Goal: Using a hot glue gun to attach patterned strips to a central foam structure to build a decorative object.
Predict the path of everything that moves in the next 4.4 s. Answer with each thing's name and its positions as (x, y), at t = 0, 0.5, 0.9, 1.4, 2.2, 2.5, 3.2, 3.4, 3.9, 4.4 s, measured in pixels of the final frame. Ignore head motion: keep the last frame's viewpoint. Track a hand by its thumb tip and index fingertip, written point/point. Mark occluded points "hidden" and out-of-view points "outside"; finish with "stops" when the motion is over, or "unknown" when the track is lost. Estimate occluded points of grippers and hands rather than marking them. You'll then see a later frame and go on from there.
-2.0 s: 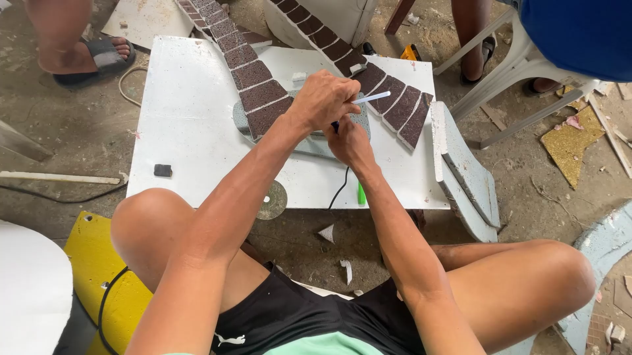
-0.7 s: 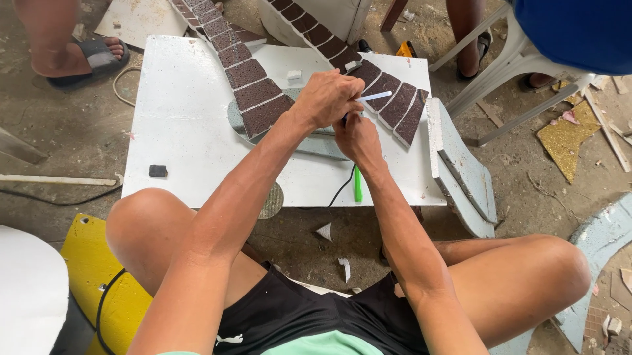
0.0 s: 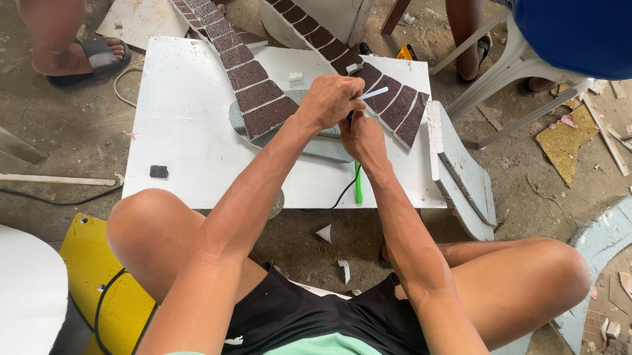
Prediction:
blue hot glue gun: (350, 118) (353, 118) (344, 115) (329, 108) (347, 123) (350, 118) (363, 111) (365, 112) (367, 111) (362, 111)
translucent glue stick: (373, 94) (376, 97) (363, 92) (354, 75) (392, 123) (396, 111) (416, 111) (421, 112) (420, 107) (405, 119)
brown brick-patterned foam strip: (244, 71) (244, 71) (244, 71) (244, 71) (243, 74) (242, 74) (274, 54) (281, 55) (283, 56) (275, 56)
speckled light-blue foam base: (321, 145) (321, 145) (321, 145) (321, 145) (310, 125) (307, 124) (309, 100) (318, 102) (323, 103) (315, 101)
left hand: (366, 105)/(350, 102) (368, 105)/(354, 101) (357, 102)/(343, 99) (316, 96)/(328, 89) (261, 117)/(227, 113) (263, 114)/(229, 116) (277, 87)/(238, 61) (284, 86)/(244, 56) (284, 87)/(245, 56) (278, 85)/(238, 59)
right hand: (341, 122)/(349, 129) (346, 119)/(352, 124) (337, 117)/(342, 123) (324, 113)/(338, 110) (347, 126)/(353, 130) (349, 118)/(353, 124) (364, 111)/(370, 120) (368, 111)/(371, 119) (369, 111)/(374, 115) (358, 117)/(371, 116)

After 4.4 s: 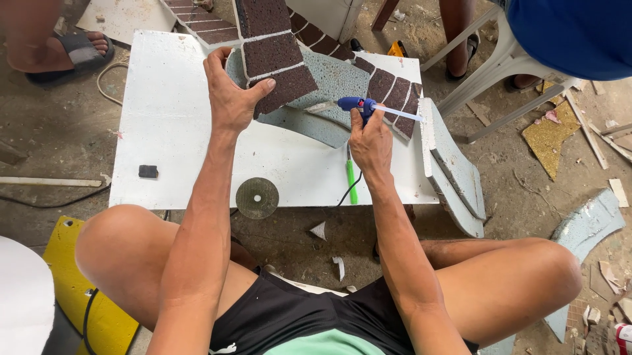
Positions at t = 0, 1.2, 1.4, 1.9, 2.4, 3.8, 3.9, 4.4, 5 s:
blue hot glue gun: (357, 106) (314, 108) (338, 110) (334, 119) (336, 125) (358, 107) (351, 100) (343, 103) (344, 103)
translucent glue stick: (400, 113) (343, 91) (387, 109) (380, 119) (383, 130) (399, 121) (391, 113) (380, 118) (382, 114)
brown brick-patterned foam strip: (270, 49) (220, 70) (248, 64) (272, 63) (276, 64) (288, 58) (284, 50) (281, 55) (283, 57)
speckled light-blue foam base: (316, 94) (290, 114) (296, 115) (294, 123) (292, 121) (301, 114) (299, 110) (293, 113) (292, 117)
left hand: (272, 80)/(231, 52) (240, 116)/(214, 104) (252, 107)/(235, 92) (270, 113)/(259, 102) (274, 118)/(265, 107) (287, 124)/(278, 114) (284, 119)/(278, 113) (281, 118)/(268, 119) (281, 121)/(269, 120)
right hand: (353, 112)/(366, 111) (310, 111)/(322, 114) (343, 106)/(341, 112) (339, 115)/(335, 121) (341, 124)/(340, 133) (366, 103)/(357, 105) (358, 99)/(351, 102) (355, 104)/(353, 101) (357, 104)/(346, 99)

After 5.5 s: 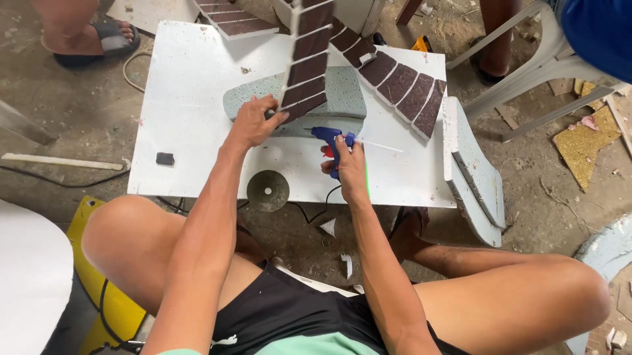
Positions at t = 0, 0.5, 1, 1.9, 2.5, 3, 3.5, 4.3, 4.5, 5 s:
blue hot glue gun: (332, 139) (325, 124) (319, 125) (311, 131) (318, 141) (338, 156) (347, 157) (342, 166) stops
translucent glue stick: (379, 146) (370, 130) (365, 132) (354, 138) (362, 140) (380, 149) (379, 155) (377, 165) stops
brown brick-patterned foam strip: (308, 57) (308, 58) (305, 59) (305, 60) (303, 57) (303, 62) (306, 46) (308, 41) (307, 40) (311, 35)
right hand: (338, 135)/(338, 140) (332, 120)/(331, 131) (328, 123)/(327, 134) (316, 128)/(315, 138) (327, 136)/(326, 145) (344, 146)/(343, 156) (345, 144)/(346, 157) (341, 107)/(351, 90) (292, 135)/(300, 119) (328, 116)/(328, 103)

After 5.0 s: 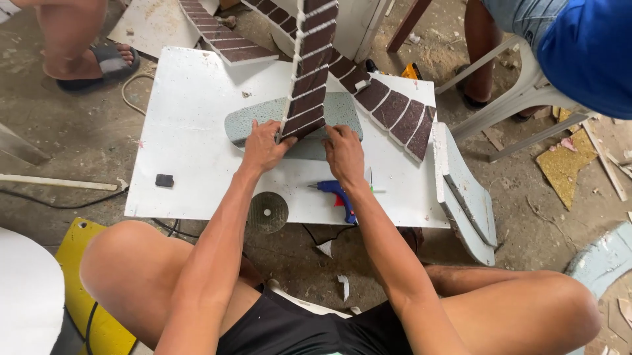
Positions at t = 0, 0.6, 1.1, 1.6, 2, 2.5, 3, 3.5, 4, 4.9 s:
blue hot glue gun: (336, 191) (336, 191) (336, 195) (363, 153) (359, 138) (344, 127) (344, 125) (342, 128) (338, 130) (333, 136)
translucent glue stick: (377, 190) (372, 190) (368, 190) (383, 169) (398, 149) (383, 135) (380, 128) (379, 131) (375, 134) (370, 140)
brown brick-patterned foam strip: (310, 67) (310, 69) (307, 78) stops
left hand: (295, 139)/(289, 134) (294, 141)/(285, 127) (299, 143)/(288, 136) (284, 147)/(283, 140) stops
right hand: (326, 142)/(326, 129) (365, 163)/(366, 181) (336, 207)/(348, 199) (361, 164)/(364, 163) (348, 147)/(357, 141) (345, 129)/(348, 133) (343, 128)/(348, 131) (342, 132)/(345, 136) (338, 134)/(341, 138) (333, 138)/(338, 144)

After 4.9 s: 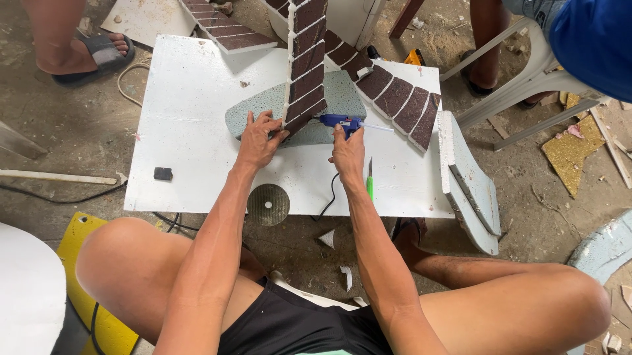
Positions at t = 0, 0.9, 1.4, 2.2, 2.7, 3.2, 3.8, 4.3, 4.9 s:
blue hot glue gun: (341, 122) (334, 129) (357, 122) (357, 116) (379, 114) (375, 114) (374, 118) (381, 134) (370, 160)
translucent glue stick: (378, 126) (368, 135) (394, 134) (393, 125) (415, 132) (410, 135) (411, 138) (414, 155) (409, 138)
brown brick-patterned foam strip: (307, 62) (306, 61) (305, 58) (306, 59) (309, 55) (309, 52) (269, 55) (273, 46) (324, 52)
speckled light-blue foam base: (304, 112) (304, 112) (304, 112) (304, 112) (308, 110) (309, 112) (283, 132) (288, 115) (314, 125)
left hand: (287, 132)/(287, 124) (287, 131)/(288, 124) (288, 133)/(285, 128) (290, 133)/(287, 131) (303, 125)/(289, 110) (304, 127)/(296, 119) (223, 145)/(203, 126) (254, 129)/(236, 118) (287, 134)/(270, 103)
right hand: (339, 125)/(344, 131) (332, 132)/(338, 137) (358, 126)/(358, 131) (357, 118)/(356, 124) (384, 114)/(382, 117) (381, 112)/(379, 113) (384, 119)/(373, 116) (390, 136)/(383, 133) (379, 161)/(372, 158)

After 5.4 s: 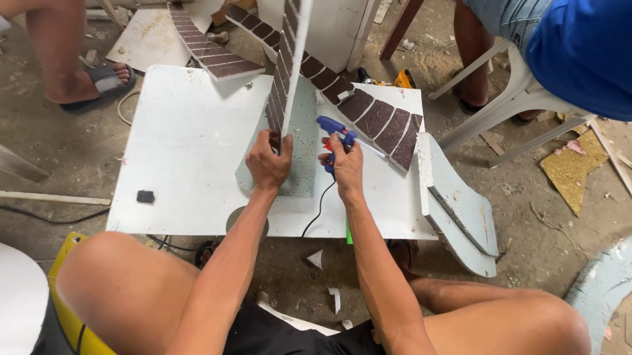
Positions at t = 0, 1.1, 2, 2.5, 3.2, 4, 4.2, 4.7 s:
blue hot glue gun: (336, 133) (297, 129) (298, 129) (300, 131) (302, 134) (304, 136) (304, 136) (306, 141)
translucent glue stick: (370, 147) (326, 128) (323, 129) (326, 127) (331, 127) (328, 128) (326, 126) (332, 133)
brown brick-patterned foam strip: (288, 67) (260, 78) (255, 77) (247, 76) (250, 78) (248, 80) (249, 78) (256, 86)
left hand: (291, 134)/(279, 138) (281, 143)/(272, 136) stops
right hand: (332, 133)/(334, 134) (298, 128)/(303, 139) (297, 127)/(303, 138) (298, 132)/(310, 137) (302, 133)/(308, 139) (303, 136)/(312, 143) (301, 137)/(312, 142) (306, 141)/(313, 150)

